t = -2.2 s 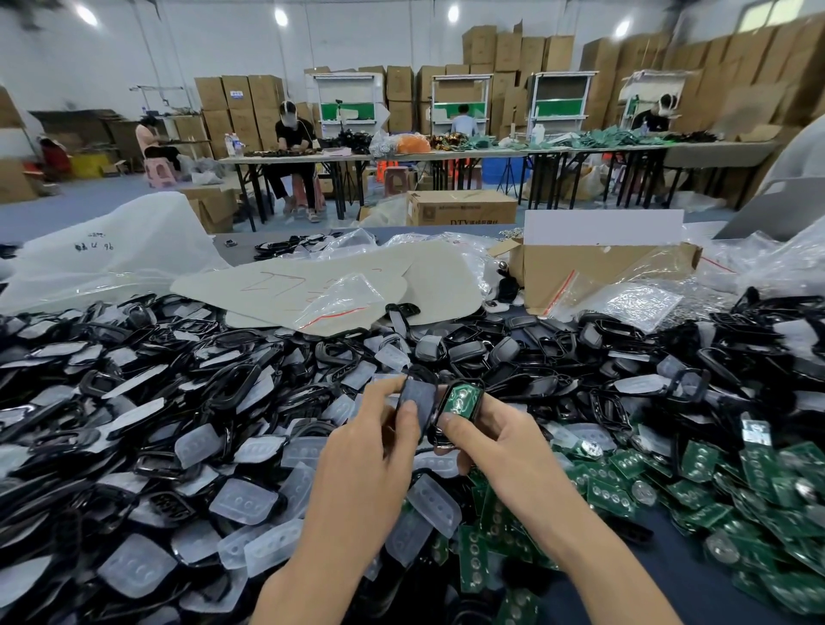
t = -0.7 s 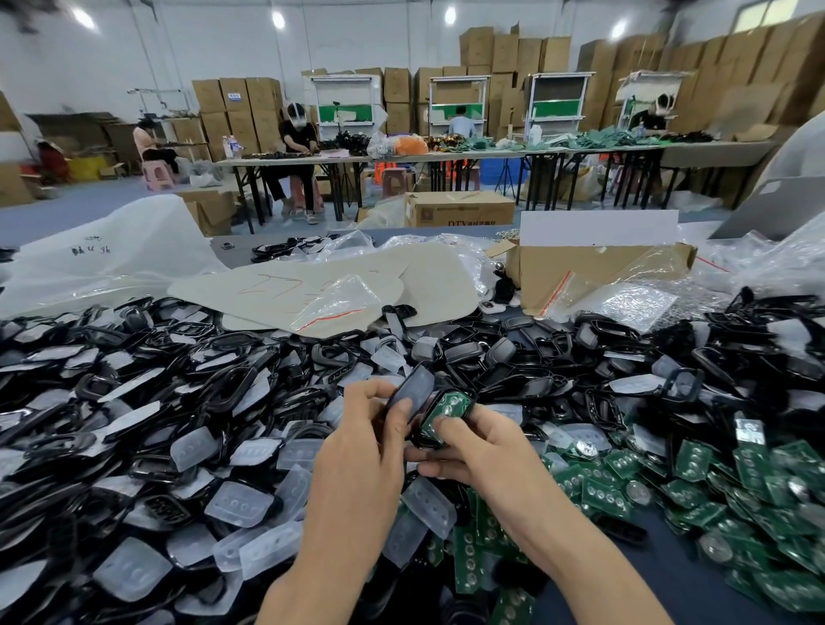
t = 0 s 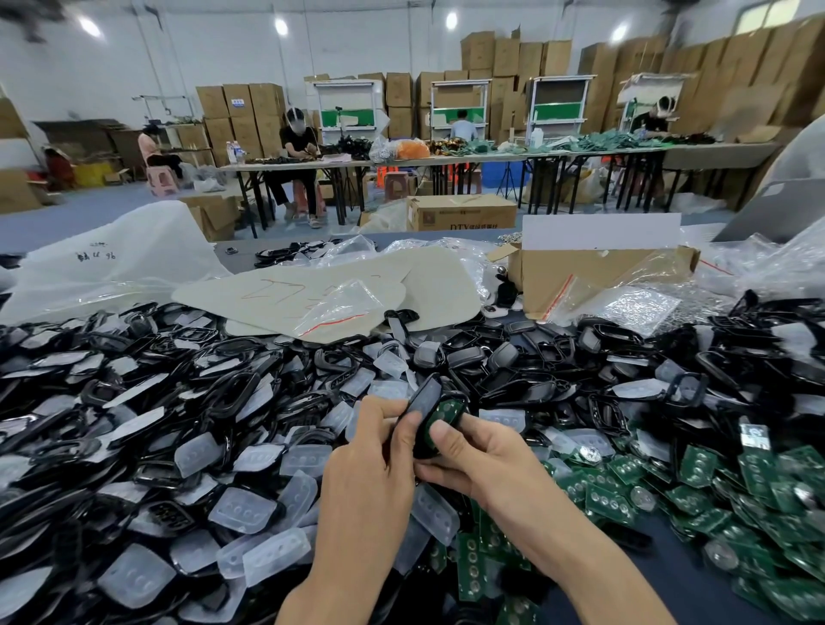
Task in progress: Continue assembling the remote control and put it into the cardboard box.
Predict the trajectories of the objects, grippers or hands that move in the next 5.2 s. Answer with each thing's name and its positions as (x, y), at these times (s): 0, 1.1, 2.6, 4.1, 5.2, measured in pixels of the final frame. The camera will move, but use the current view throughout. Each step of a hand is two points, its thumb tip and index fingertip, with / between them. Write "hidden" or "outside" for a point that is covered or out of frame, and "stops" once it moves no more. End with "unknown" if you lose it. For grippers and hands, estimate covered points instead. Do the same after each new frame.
black remote shell with green circuit board: (442, 420) (446, 405) (454, 401) (442, 411) (427, 409)
black remote cover with gray button pad: (420, 402) (441, 405) (450, 400) (438, 411) (424, 408)
left hand: (421, 423)/(416, 429) (445, 435)/(442, 411) (451, 413)/(449, 396) (446, 424)/(432, 428) (417, 416)/(427, 398)
right hand: (432, 420)/(408, 424) (451, 386)/(435, 375) (439, 428)/(451, 366) (426, 460)/(446, 380) (447, 413)/(431, 387)

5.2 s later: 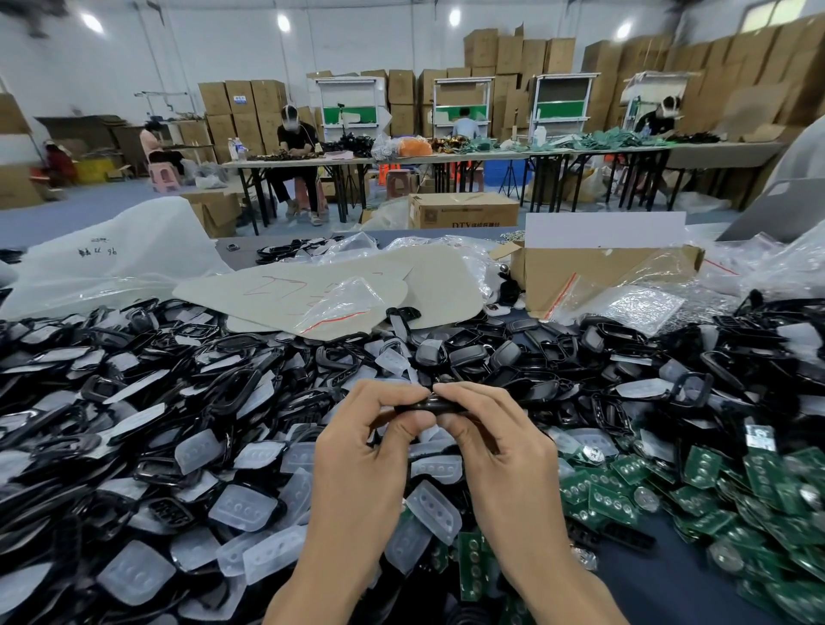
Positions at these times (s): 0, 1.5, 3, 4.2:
left hand: (420, 414)/(430, 396) (415, 416)/(431, 402) (442, 399)/(442, 385) (438, 427)/(457, 391)
right hand: (449, 412)/(434, 385) (464, 396)/(406, 387) (425, 421)/(421, 388) (453, 400)/(390, 407)

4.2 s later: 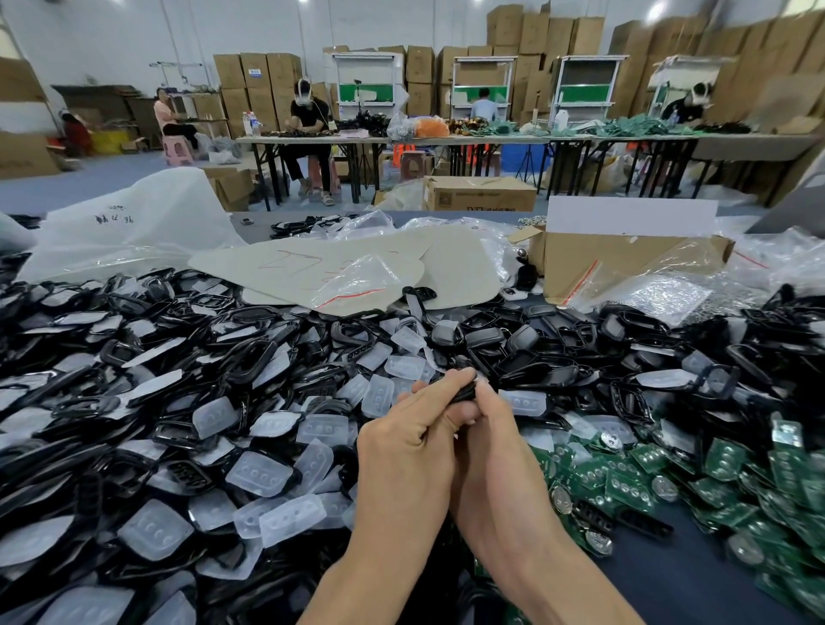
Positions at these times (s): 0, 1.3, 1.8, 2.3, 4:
black remote shell with green circuit board: (462, 392) (462, 394) (456, 397) (446, 411) hidden
black remote cover with gray button pad: (460, 390) (460, 393) (454, 396) (444, 410) hidden
left hand: (457, 405)/(481, 368) (465, 400)/(465, 374) (462, 404)/(473, 386) (450, 405)/(464, 397) outside
right hand: (477, 377)/(410, 382) (494, 378)/(437, 384) (481, 387)/(426, 390) (468, 393)/(420, 406) outside

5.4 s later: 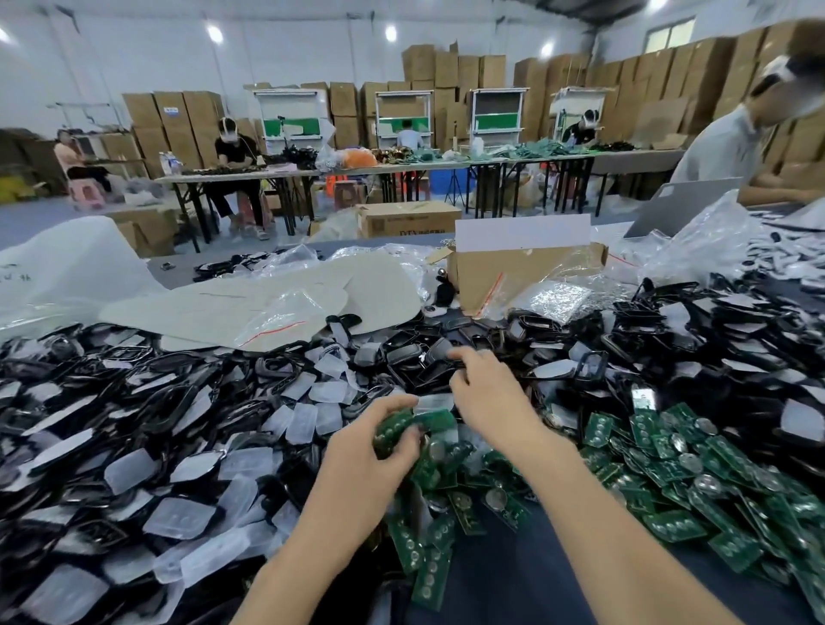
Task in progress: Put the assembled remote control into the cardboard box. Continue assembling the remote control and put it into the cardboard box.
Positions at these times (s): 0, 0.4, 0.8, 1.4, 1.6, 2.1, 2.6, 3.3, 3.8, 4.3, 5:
green circuit board: (393, 427) (356, 418) (355, 405) (350, 404) (351, 403) (371, 400) (371, 404) (367, 404) stops
black remote back shell: hidden (447, 395) (456, 393) (432, 384) (440, 386) (413, 393) (388, 390) (370, 391) (370, 396) (367, 400) (363, 403)
left hand: (418, 427)/(425, 404) (383, 409)/(384, 399) (364, 406)/(375, 389) (363, 406)/(368, 390) (369, 408)/(368, 396) (370, 407)/(370, 398) (363, 402)/(368, 391) (355, 397)/(350, 391) (351, 397)/(347, 387) (350, 396)/(346, 389) (355, 395)/(335, 374)
right hand: (456, 369)/(446, 352) (444, 392)/(442, 385) (444, 393)/(435, 396) (430, 372)/(427, 364) (439, 369)/(432, 358) (412, 385)/(419, 367) (403, 395)/(396, 379) (389, 406)/(381, 387) (386, 408)/(378, 390) (381, 412)/(374, 393) (373, 412)/(376, 395)

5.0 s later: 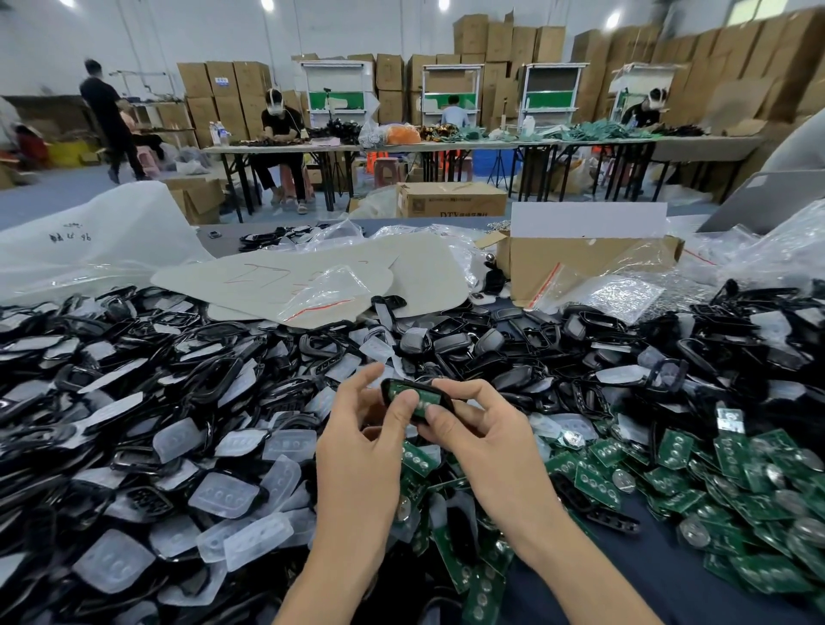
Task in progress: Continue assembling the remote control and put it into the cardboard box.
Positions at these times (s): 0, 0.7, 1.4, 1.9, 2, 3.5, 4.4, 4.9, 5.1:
green circuit board: (419, 401) (441, 396) (528, 363) (261, 327) (216, 325) (329, 334) (454, 384) (468, 389) (473, 390)
black remote back shell: (418, 397) (439, 394) (524, 367) (260, 325) (218, 323) (333, 328) (449, 392) (468, 400) (475, 404)
black remote cover with gray button pad: hidden hidden hidden hidden hidden (243, 381) (415, 375) (441, 388) (437, 390)
left hand: (410, 388)/(389, 363) (429, 402)/(427, 365) (377, 386)/(382, 369) (133, 393)/(152, 388) (68, 384)/(89, 386) (245, 379)/(242, 364) (420, 365)/(418, 368) (432, 388)/(442, 369) (432, 389)/(442, 364)
right hand: (428, 408)/(431, 389) (428, 406)/(431, 391) (507, 361)/(520, 365) (246, 311)/(236, 314) (200, 308)/(199, 309) (328, 310)/(344, 305) (424, 351)/(407, 350) (456, 370)/(445, 375) (453, 374)/(443, 372)

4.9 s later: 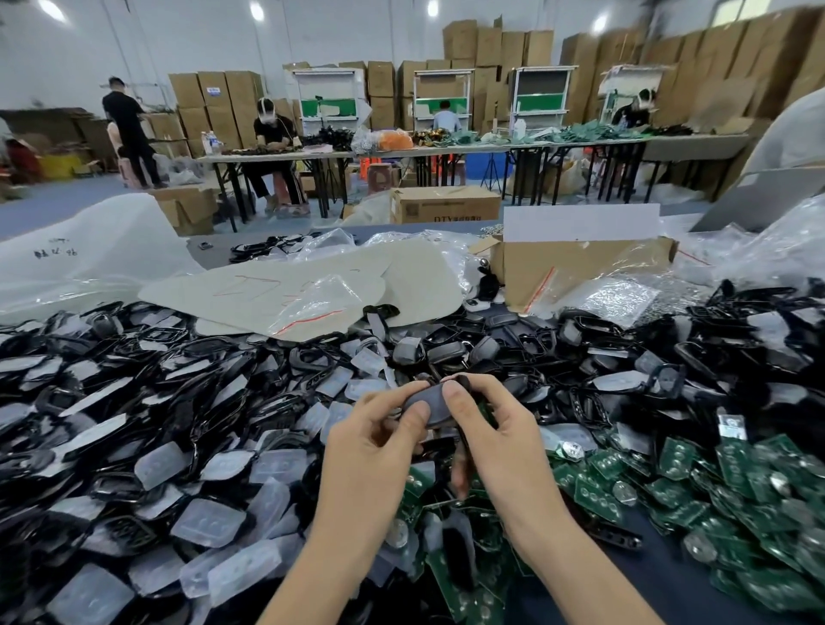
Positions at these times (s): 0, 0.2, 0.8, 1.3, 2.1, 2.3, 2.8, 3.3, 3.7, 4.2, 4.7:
green circuit board: (460, 404) (466, 406) (482, 411) (487, 414) (494, 420) (490, 422) (485, 425) (506, 428) (482, 410) (462, 408) (452, 413)
black remote back shell: (460, 417) (468, 420) (478, 438) (472, 450) (490, 421) (486, 422) (482, 426) (503, 432) (481, 415) (462, 413) (453, 413)
black remote cover with gray button pad: (432, 403) (428, 406) (436, 416) (456, 411) (434, 416) (427, 423) (420, 430) (408, 416) (400, 405) (387, 398) (399, 401)
left hand: (423, 403)/(433, 384) (423, 405)/(433, 379) (428, 416)/(434, 393) (434, 417)/(438, 405) (412, 413)/(415, 410) (421, 425)/(419, 412) (430, 440)/(441, 406) (413, 420)/(420, 404) (400, 410)/(402, 394) (389, 403)/(384, 380) (385, 404)/(391, 382)
right hand: (448, 385)/(436, 390) (444, 389)/(434, 386) (444, 401)/(447, 399) (433, 404)/(441, 405) (454, 398)/(451, 395) (448, 404)/(444, 397) (436, 414)/(429, 401) (502, 365)/(488, 360) (471, 401)/(455, 379) (454, 395)/(442, 375) (435, 410)/(425, 393)

